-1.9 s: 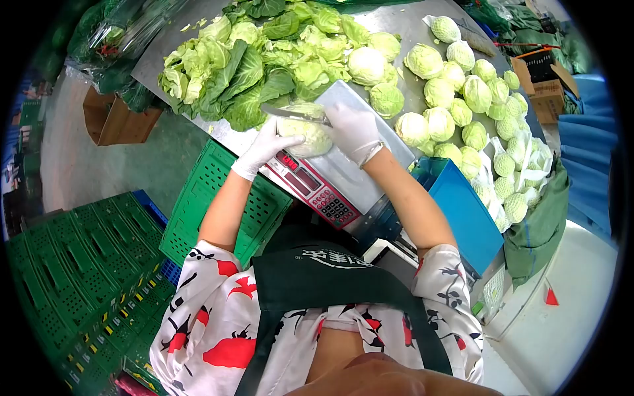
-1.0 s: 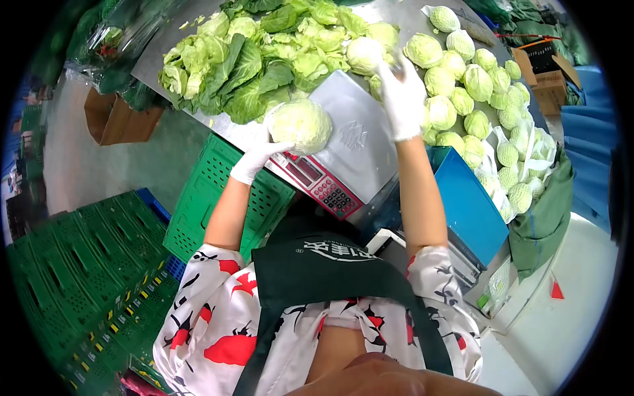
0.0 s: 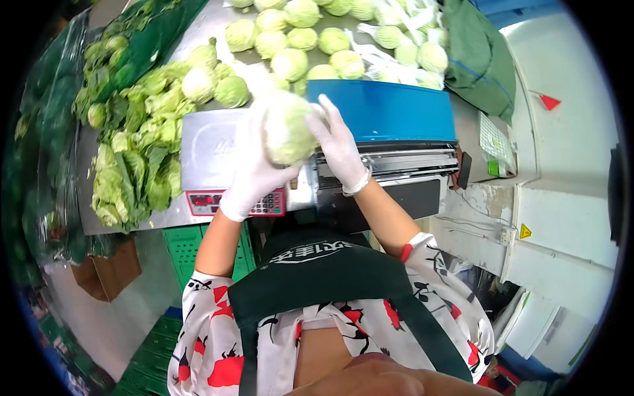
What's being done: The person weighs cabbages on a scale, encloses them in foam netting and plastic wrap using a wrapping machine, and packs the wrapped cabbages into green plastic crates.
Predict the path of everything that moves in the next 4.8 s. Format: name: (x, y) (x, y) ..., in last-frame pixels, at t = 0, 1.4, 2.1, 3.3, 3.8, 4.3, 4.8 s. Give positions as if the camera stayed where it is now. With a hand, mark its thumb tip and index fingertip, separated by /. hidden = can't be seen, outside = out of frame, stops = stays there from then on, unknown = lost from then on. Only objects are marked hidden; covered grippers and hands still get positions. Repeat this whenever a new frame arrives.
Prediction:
trimmed pale cabbage: (288, 129) (419, 122) (415, 126) (378, 229) (386, 250) (341, 267) (294, 298)
left hand: (297, 158)/(265, 99) (376, 191)/(378, 187) (422, 137)/(400, 102) (352, 241)/(356, 242) (368, 217)/(367, 206) (316, 257)/(327, 239) (307, 312)/(281, 308)
right hand: (307, 121)/(324, 99) (457, 179)/(451, 175) (429, 134)/(419, 107) (412, 220)/(413, 229) (375, 226)/(364, 230) (344, 242)/(328, 251) (282, 285)/(279, 287)

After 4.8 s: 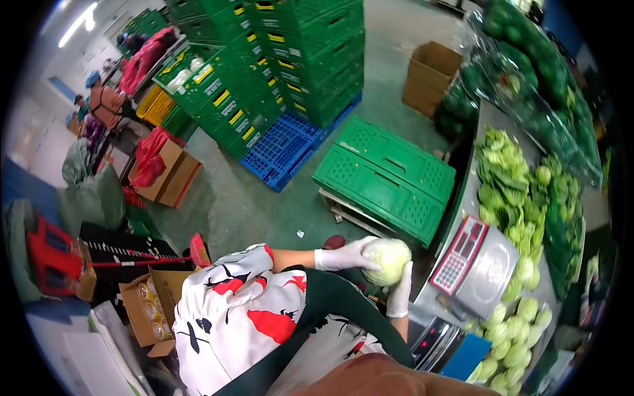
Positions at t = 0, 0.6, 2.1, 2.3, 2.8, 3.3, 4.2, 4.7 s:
trimmed pale cabbage: (386, 261) (208, 83) hidden hidden hidden hidden hidden hidden
green folding crate: (386, 180) (386, 180) (390, 173) (389, 176) (381, 191) (394, 169) (430, 182) (430, 182)
left hand: (379, 268)/(386, 242) (198, 77)/(206, 78) (387, 172)/(381, 170) (379, 185)/(369, 188) (365, 185)/(365, 182) (351, 144)/(349, 143) (444, 291)/(453, 294) (500, 385)/(508, 380)
right hand: (411, 263)/(397, 253) (346, 199)/(342, 204) (414, 119)/(423, 118) (406, 145)/(409, 142) (402, 189)/(411, 190) (460, 195)/(474, 192) (431, 323)/(437, 322) outside

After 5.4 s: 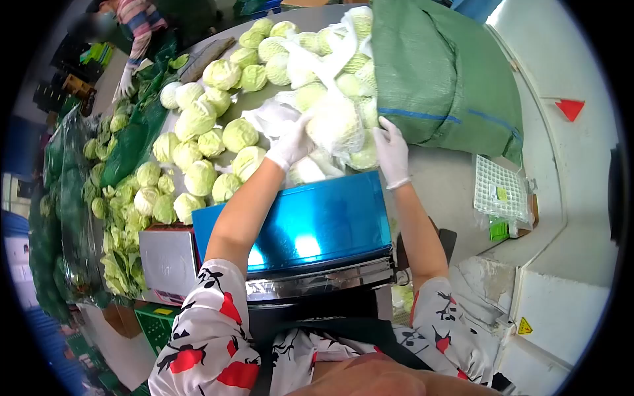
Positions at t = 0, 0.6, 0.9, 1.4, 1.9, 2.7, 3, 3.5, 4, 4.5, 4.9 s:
cabbage in foam net: (335, 123) (158, 267) (149, 276) (165, 260) (275, 247) (224, 316) (266, 250) (293, 340) (299, 325) (310, 333) (290, 361)
left hand: (302, 113)/(319, 111) (157, 264)/(144, 258) (124, 310)/(123, 306) (159, 269)/(153, 257) (257, 276)/(232, 244) (202, 367)/(201, 342) (267, 279)/(244, 224) (276, 350)/(284, 327) (273, 348)/(272, 336) (280, 342)/(286, 345) (264, 343)/(265, 333)
right hand: (377, 131)/(382, 121) (233, 241)/(231, 234) (177, 257)/(179, 248) (156, 264)/(163, 241) (292, 252)/(315, 228) (356, 364)/(345, 359) (287, 274)/(274, 210) (305, 347)/(308, 325) (330, 337)/(327, 328) (339, 335)/(342, 335) (279, 348)/(269, 345)

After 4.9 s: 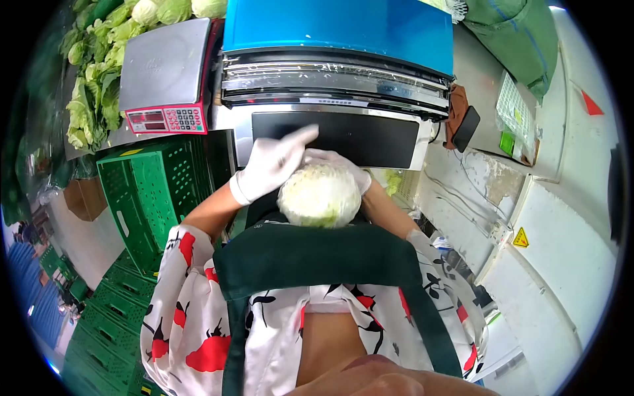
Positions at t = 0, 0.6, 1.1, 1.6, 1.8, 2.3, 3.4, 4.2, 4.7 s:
cabbage in foam net: (319, 195) (168, 173) (149, 184) stops
cabbage in foam net: hidden hidden outside outside outside outside (360, 29) (357, 13) (346, 161)
left hand: (301, 152)/(312, 131) (145, 174)/(162, 155) (113, 151)/(102, 166) outside outside outside (262, 73)/(245, 42) (353, 42)/outside (326, 163)/(330, 138)
right hand: (309, 171)/(293, 167) (433, 96)/(430, 86) (451, 6)/(445, 7) outside outside outside (405, 81)/(421, 73) (370, 41)/outside (367, 154)/(357, 143)

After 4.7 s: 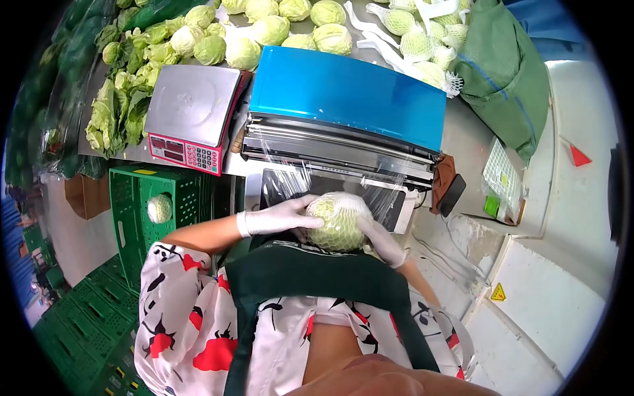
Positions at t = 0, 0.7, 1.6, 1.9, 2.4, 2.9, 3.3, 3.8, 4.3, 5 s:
cabbage in foam net: (338, 221) (327, 211) (300, 237) (174, 202) (168, 259) stops
cabbage in foam net: (429, 75) (429, 75) (429, 75) (429, 75) (429, 75) (431, 79) (433, 52) (195, 58) (165, 98) (216, 74)
left hand: (322, 223)/(327, 201) (269, 207)/(277, 193) (299, 196)/(321, 205) (154, 195)/(177, 177) (123, 169)/(125, 166) (438, 73)/(430, 58) (439, 60)/(431, 46) (206, 72)/(176, 46) (112, 157)/(95, 152) (210, 84)/(187, 67)
right hand: (356, 218)/(349, 207) (388, 218)/(377, 226) (338, 194)/(338, 180) (404, 158)/(399, 151) (456, 104)/(451, 106) (445, 85)/(431, 86) (456, 54)/(448, 55) (410, 79)/(397, 81) (253, 69)/(249, 75) (222, 50)/(227, 46)

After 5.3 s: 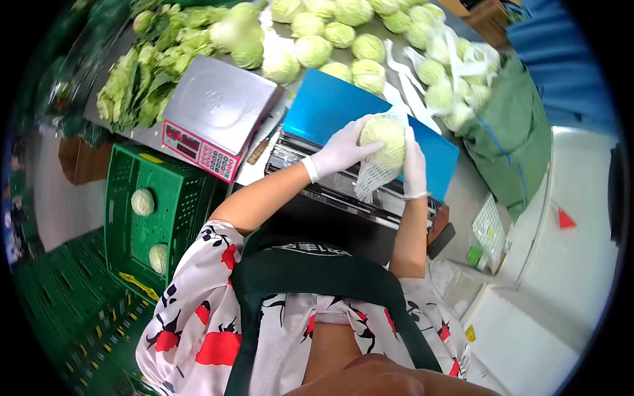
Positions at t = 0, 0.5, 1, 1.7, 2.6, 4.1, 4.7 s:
cabbage in foam net: (383, 142) (392, 152) (392, 152) (379, 200) (329, 247) hidden (157, 157)
left hand: (380, 147)/(370, 116) (299, 164)/(291, 135) (268, 241)/(292, 201) (367, 213)/(368, 172) (282, 231)/(290, 224) (154, 150)/(138, 136) (287, 74)/(286, 49)
right hand: (411, 130)/(399, 139) (396, 196)/(417, 196) (435, 278)/(432, 270) (390, 215)/(390, 191) (365, 261)/(359, 269) (375, 111)/(371, 106) (357, 86)/(350, 86)

